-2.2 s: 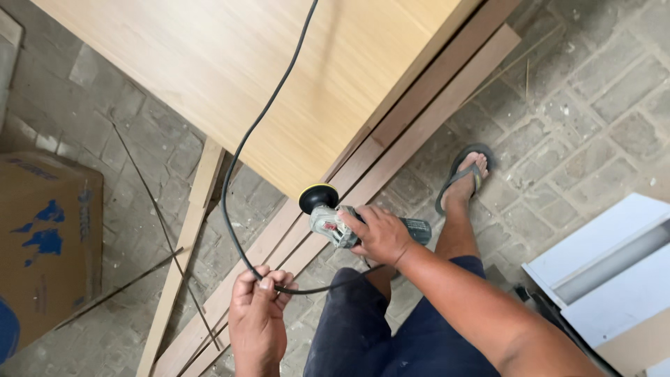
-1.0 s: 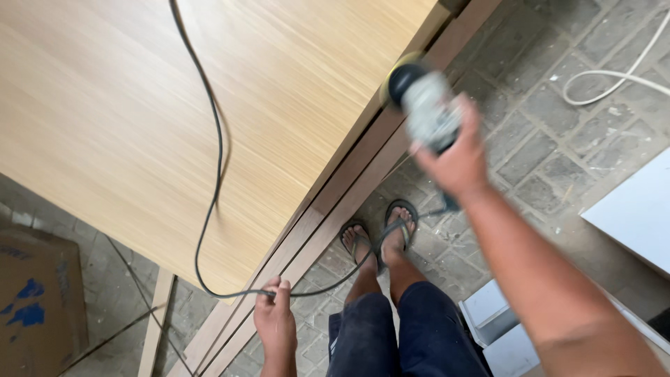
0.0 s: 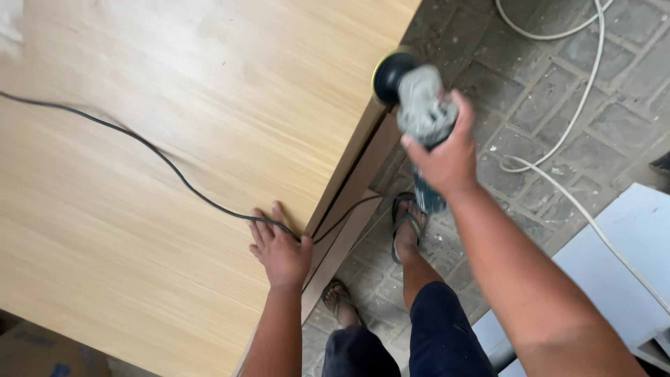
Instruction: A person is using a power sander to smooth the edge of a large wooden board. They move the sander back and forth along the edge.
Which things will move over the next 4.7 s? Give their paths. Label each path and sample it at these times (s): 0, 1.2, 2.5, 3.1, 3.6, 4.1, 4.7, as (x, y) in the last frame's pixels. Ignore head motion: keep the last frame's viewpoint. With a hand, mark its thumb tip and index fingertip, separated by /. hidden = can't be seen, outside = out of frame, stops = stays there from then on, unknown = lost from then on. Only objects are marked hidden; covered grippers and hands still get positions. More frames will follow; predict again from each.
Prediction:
teal and grey power sander: (426, 120) (337, 248) (335, 256) (394, 152) (358, 222) (398, 162) outside
black power cord: (173, 168) (147, 144) (130, 131) (91, 115) (98, 113) (53, 88) outside
left hand: (307, 239)/(275, 205) (276, 296)/(271, 288) (301, 313)/(289, 281) (297, 284)/(286, 275) (300, 284)/(289, 274) (251, 262)/(253, 249) outside
right hand: (405, 137)/(457, 90) (362, 203)/(333, 212) (360, 211)/(345, 220) (425, 101)/(395, 116) (383, 175)/(351, 190) (425, 109)/(385, 130) outside

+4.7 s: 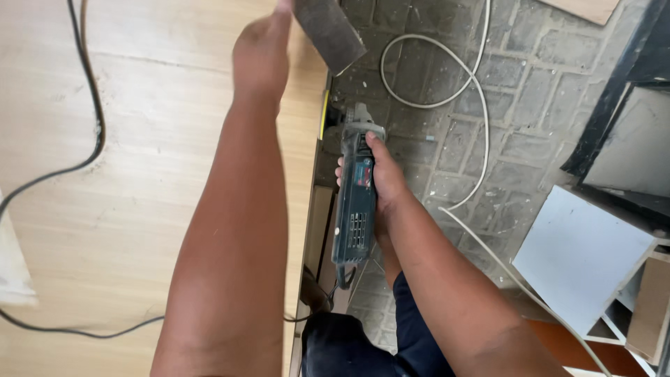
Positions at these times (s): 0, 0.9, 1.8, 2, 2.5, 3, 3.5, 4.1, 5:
teal and grey power sander: (356, 188) (372, 92) (369, 131) (359, 188) (345, 277) (402, 238) (344, 305) (334, 299) outside
black power cord: (63, 331) (63, 331) (63, 331) (63, 331) (63, 331) (63, 331) (122, 362) outside (117, 275)
long dark glossy laminate strip: (327, 29) outside stops
left hand: (286, 36)/(272, 36) (260, 198)/(190, 187) (265, 209)/(198, 187) (262, 209)/(199, 184) (261, 213)/(201, 184) (307, 311)/(274, 279) (282, 364)/(272, 362) outside (339, 292)/(333, 288)
right hand: (364, 133)/(343, 153) (388, 25)/(356, 57) (380, 69)/(357, 99) (364, 133)/(344, 155) (347, 228)/(331, 249) (394, 216)/(420, 190) (354, 322)/(349, 288) (354, 311)/(338, 285) outside

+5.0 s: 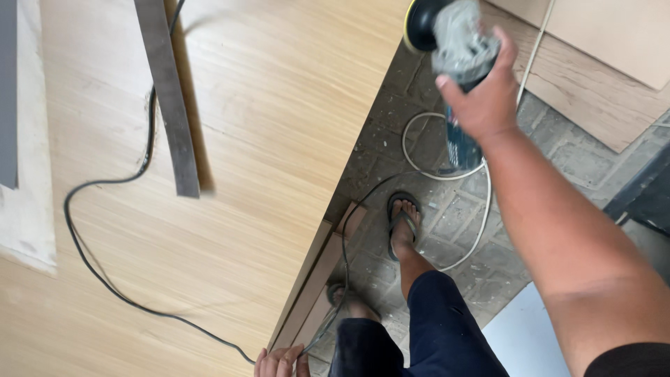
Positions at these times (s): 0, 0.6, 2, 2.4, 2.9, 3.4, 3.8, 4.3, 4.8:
teal and grey power sander: (463, 68) (397, 204) (457, 70) (413, 154) (428, 116) (418, 137) (421, 125) (441, 91) (421, 129)
black power cord: (131, 303) (85, 124) stops
left hand: (304, 350)/(301, 345) (230, 267)/(213, 246) (315, 139)/(301, 89) stops
right hand: (443, 79)/(495, 30) (418, 152)/(384, 179) (487, 4)/(445, 41) (434, 96)/(402, 124) (454, 57)/(419, 86) (443, 80)/(409, 109) (443, 68)/(425, 92) (469, 26)/(432, 59) (445, 73)/(410, 101)

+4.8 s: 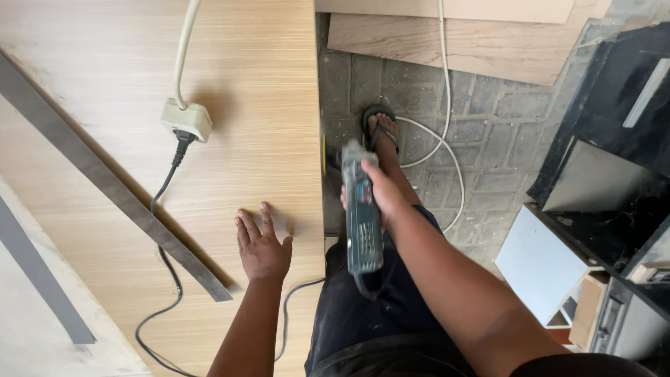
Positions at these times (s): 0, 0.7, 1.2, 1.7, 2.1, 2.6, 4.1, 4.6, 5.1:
teal and grey power sander: (362, 207) (469, 240) outside outside outside outside (388, 104) outside (393, 52)
black power cord: (138, 335) (138, 335) (138, 335) (138, 335) (138, 335) (138, 335) outside (74, 310) (74, 310)
white extension cord with socket: (186, 119) (186, 119) (186, 119) (172, 120) (230, 212) (177, 298) (183, 333) (197, 305) (197, 305)
left hand: (290, 239)/(262, 206) (290, 220)/(265, 198) (369, 152)/(330, 117) outside (289, 155)/(295, 145) (250, 244)/(223, 221) (322, 283)/(329, 267) (338, 88)/(287, 45) (326, 97)/(295, 51)
right hand: (361, 160)/(345, 183) (504, 172)/(443, 187) outside outside outside unknown

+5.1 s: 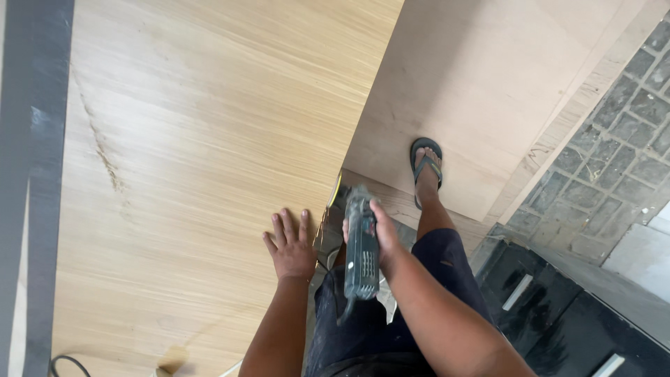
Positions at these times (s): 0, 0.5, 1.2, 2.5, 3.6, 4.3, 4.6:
teal and grey power sander: (362, 243) (396, 154) outside outside outside outside outside
left hand: (312, 247)/(304, 213) (313, 173)/(288, 141) (340, 109)/(287, 78) (442, 137)/(419, 130) (437, 129)/(415, 127) (446, 122)/(420, 123) (435, 134)/(417, 129)
right hand: (369, 203)/(350, 218) (408, 110)/(384, 130) outside outside outside outside outside

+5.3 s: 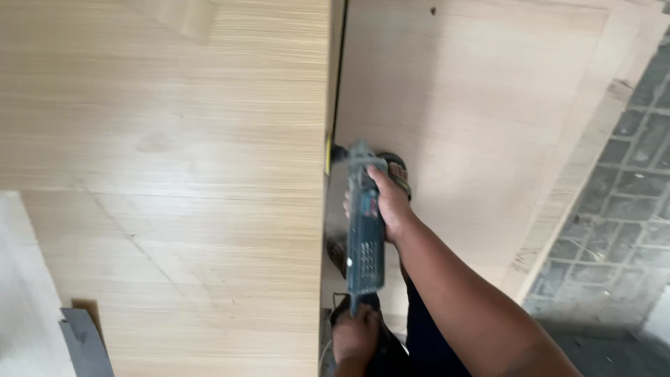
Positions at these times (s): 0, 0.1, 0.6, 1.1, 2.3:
teal and grey power sander: (364, 218) (368, 195) (376, 128) (386, 110) outside
black power cord: (337, 296) (340, 286) (338, 222) stops
left hand: (375, 314)/(370, 308) (343, 295)/(340, 288) (289, 203)/(224, 192) (301, 183)/(242, 178) (325, 195)/(252, 207)
right hand: (368, 167)/(350, 186) (371, 143)/(352, 164) (378, 67)/(357, 99) (392, 58)/(373, 80) outside

